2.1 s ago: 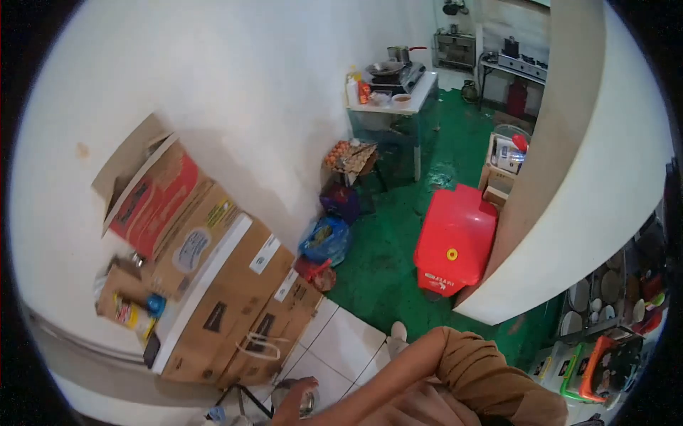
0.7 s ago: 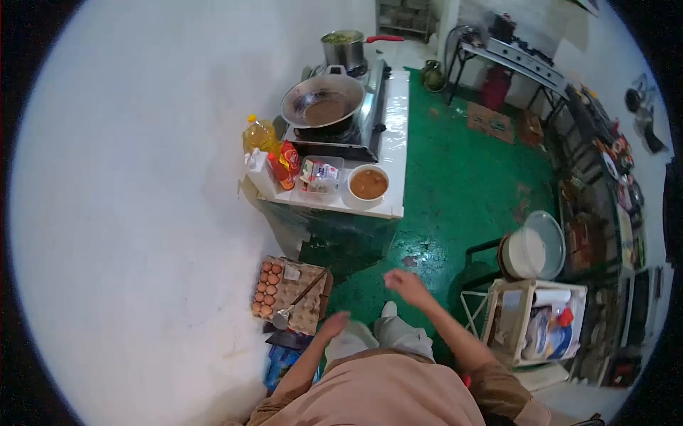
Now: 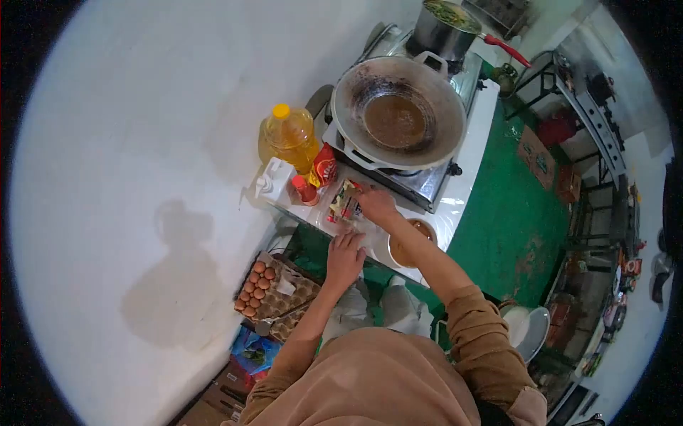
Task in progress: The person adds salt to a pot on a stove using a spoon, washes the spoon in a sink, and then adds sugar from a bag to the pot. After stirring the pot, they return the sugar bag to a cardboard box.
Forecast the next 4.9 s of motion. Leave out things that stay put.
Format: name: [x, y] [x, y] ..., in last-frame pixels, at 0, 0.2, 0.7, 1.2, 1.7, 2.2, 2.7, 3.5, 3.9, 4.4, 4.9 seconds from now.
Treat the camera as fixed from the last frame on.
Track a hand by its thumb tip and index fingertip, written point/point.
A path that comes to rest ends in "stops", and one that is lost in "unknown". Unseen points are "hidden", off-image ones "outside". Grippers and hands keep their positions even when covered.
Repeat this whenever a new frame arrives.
white and purple salt bag: [351, 207] [352, 205] [363, 203] [459, 242] [617, 248] [614, 166] [593, 78] outside outside outside outside
left hand: [360, 247]/[360, 233] [360, 247]/[360, 235] [363, 246]/[363, 235] [425, 263]/[400, 227] [579, 264]/[570, 240] [603, 176]/[593, 164] [586, 86]/[581, 84] outside outside outside outside
right hand: [366, 200]/[355, 193] [364, 196]/[355, 185] [377, 204]/[373, 198] [466, 242]/[470, 235] [609, 253]/[615, 244] [614, 191]/[613, 189] [590, 129]/[589, 131] [542, 26]/[542, 29] [531, 10]/[532, 12] outside outside

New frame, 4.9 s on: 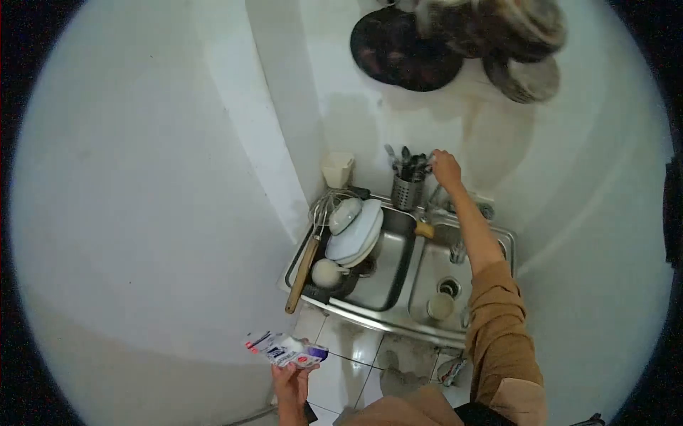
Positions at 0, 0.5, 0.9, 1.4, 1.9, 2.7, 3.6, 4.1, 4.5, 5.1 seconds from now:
white and purple salt bag: [285, 350] [299, 325] [278, 411] hidden hidden hidden hidden hidden hidden hidden
metal spoon: [426, 165] [420, 147] [380, 325] outside hidden hidden hidden hidden hidden hidden
left hand: [292, 364]/[285, 338] [309, 331]/[295, 319] [295, 420]/[269, 396] unknown
right hand: [432, 160]/[435, 156] [437, 138]/[436, 135] [352, 326]/[351, 327] outside unknown

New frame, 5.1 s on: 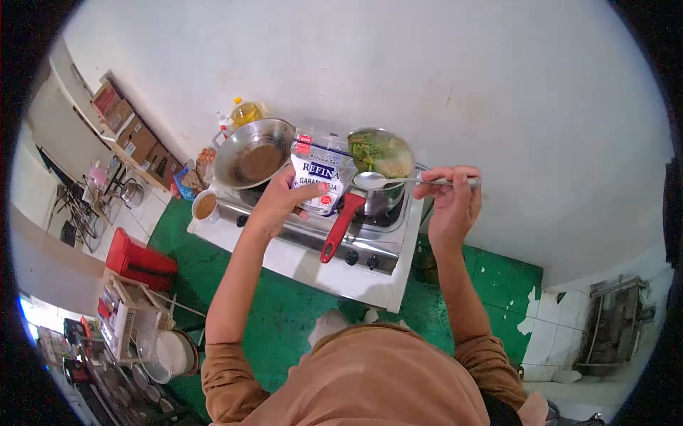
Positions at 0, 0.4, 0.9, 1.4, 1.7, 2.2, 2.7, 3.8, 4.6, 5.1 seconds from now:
white and purple salt bag: [319, 173] [329, 136] [329, 127] [335, 127] [335, 126] [337, 125] stops
metal spoon: [414, 181] [399, 154] [389, 147] [390, 146] [390, 146] [390, 147] [391, 147] [392, 148] stops
left hand: [326, 185]/[320, 175] [330, 148]/[328, 139] [327, 138]/[330, 128] [329, 135]/[329, 125] [328, 136]/[328, 124] [326, 135]/[328, 119] [328, 135]/[329, 119] [327, 132]/[329, 114] stops
right hand: [466, 173]/[452, 174] [441, 150]/[432, 151] [426, 143]/[418, 146] [424, 145]/[417, 146] [424, 144]/[416, 146] [425, 146]/[418, 147] [426, 147]/[418, 147] [427, 148]/[419, 148] [429, 147]/[422, 148] [434, 146]/[425, 147]

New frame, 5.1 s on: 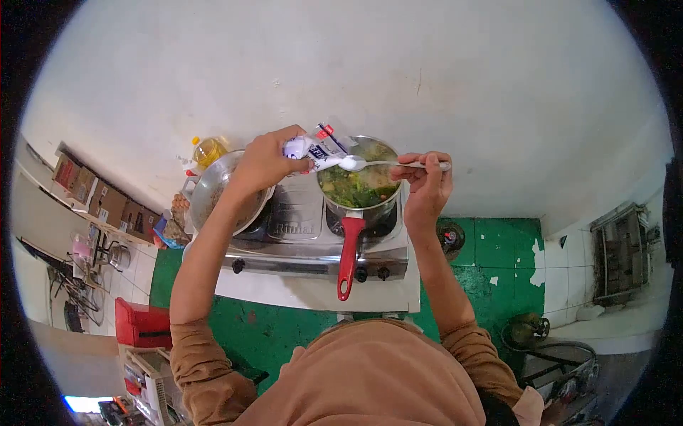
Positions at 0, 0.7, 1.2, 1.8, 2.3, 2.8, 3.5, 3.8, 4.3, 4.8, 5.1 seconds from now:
white and purple salt bag: [317, 149] [315, 147] [280, 159] [273, 170] [275, 173] [299, 170] [321, 152] [323, 150] [322, 147] stops
metal spoon: [393, 164] [393, 164] [393, 152] [388, 148] [370, 163] [384, 160] [391, 159] [388, 160] stops
left hand: [310, 164]/[303, 144] [313, 161]/[305, 145] [289, 166]/[283, 160] [281, 177]/[277, 170] [282, 180]/[277, 174] [305, 179]/[299, 170] [321, 162]/[316, 149] [319, 163]/[311, 147] [318, 163]/[312, 143] [315, 161]/[309, 142] [313, 160]/[306, 140]
right hand: [435, 156]/[424, 159] [438, 157]/[428, 158] [420, 144]/[413, 146] [418, 139]/[410, 139] [380, 169]/[377, 164] [414, 154]/[405, 157] [427, 153]/[418, 157] [423, 154]/[414, 156] stops

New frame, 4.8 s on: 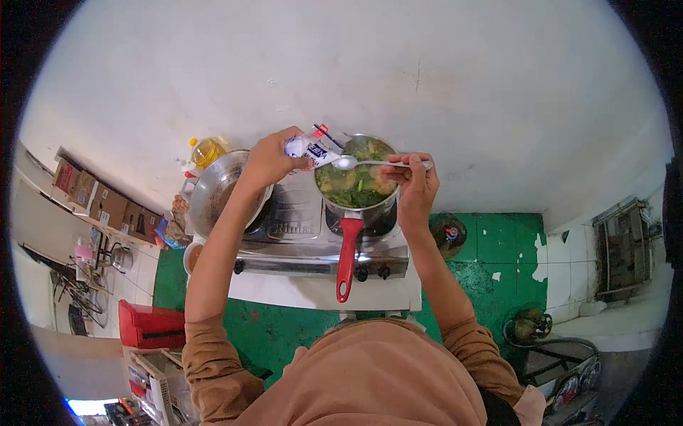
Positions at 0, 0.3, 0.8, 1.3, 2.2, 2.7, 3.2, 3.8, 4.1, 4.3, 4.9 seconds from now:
white and purple salt bag: [315, 148] [314, 147] [311, 148] [311, 153] [285, 166] [263, 204] [264, 206] [258, 209] [255, 212] [253, 214] [244, 223]
metal spoon: [381, 163] [380, 162] [379, 161] [379, 161] [387, 155] [390, 159] [388, 158] [403, 157] [404, 153] [406, 161] [377, 148]
left hand: [310, 165]/[304, 144] [308, 163]/[301, 143] [306, 162]/[300, 142] [309, 167]/[300, 150] [294, 173]/[289, 166] [271, 209]/[266, 201] [270, 210]/[267, 201] [265, 215]/[263, 206] [262, 219]/[259, 209] [259, 221]/[256, 211] [250, 230]/[249, 223]

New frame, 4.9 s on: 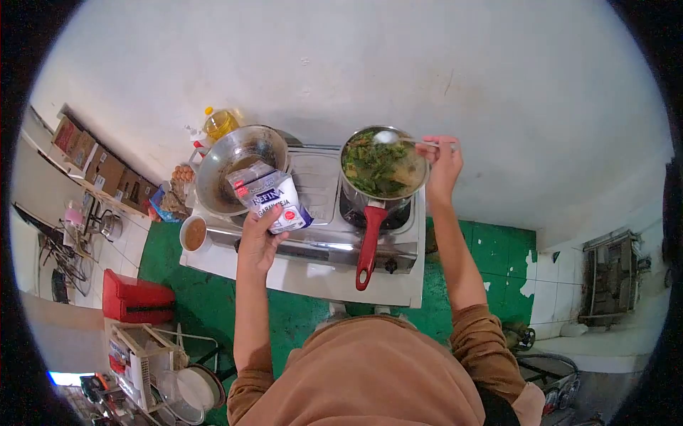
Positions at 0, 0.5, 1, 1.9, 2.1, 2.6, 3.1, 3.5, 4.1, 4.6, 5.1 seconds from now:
white and purple salt bag: [270, 197] [274, 198] [261, 211] [259, 215] [259, 217] [253, 228] [259, 221] stops
metal spoon: [413, 142] [410, 144] [400, 162] [405, 158] [387, 167] [398, 150] [398, 131] [404, 150] [405, 134] [408, 157] [383, 164]
left hand: [277, 205]/[275, 197] [281, 206]/[279, 198] [270, 220]/[268, 212] [258, 220]/[262, 215] [257, 222]/[262, 217] [254, 235]/[255, 227] [257, 227]/[263, 222] [255, 229]/[258, 222] [257, 227]/[263, 218] [259, 223]/[267, 217] [260, 226]/[261, 220]
right hand: [442, 138]/[435, 138] [426, 140]/[422, 141] [403, 144]/[409, 149] [416, 157]/[412, 157] [391, 164]/[388, 162] [402, 139]/[404, 144] [412, 123]/[411, 125] [410, 139]/[410, 142] [420, 129]/[421, 129] [415, 142]/[414, 149] [386, 154]/[387, 154]

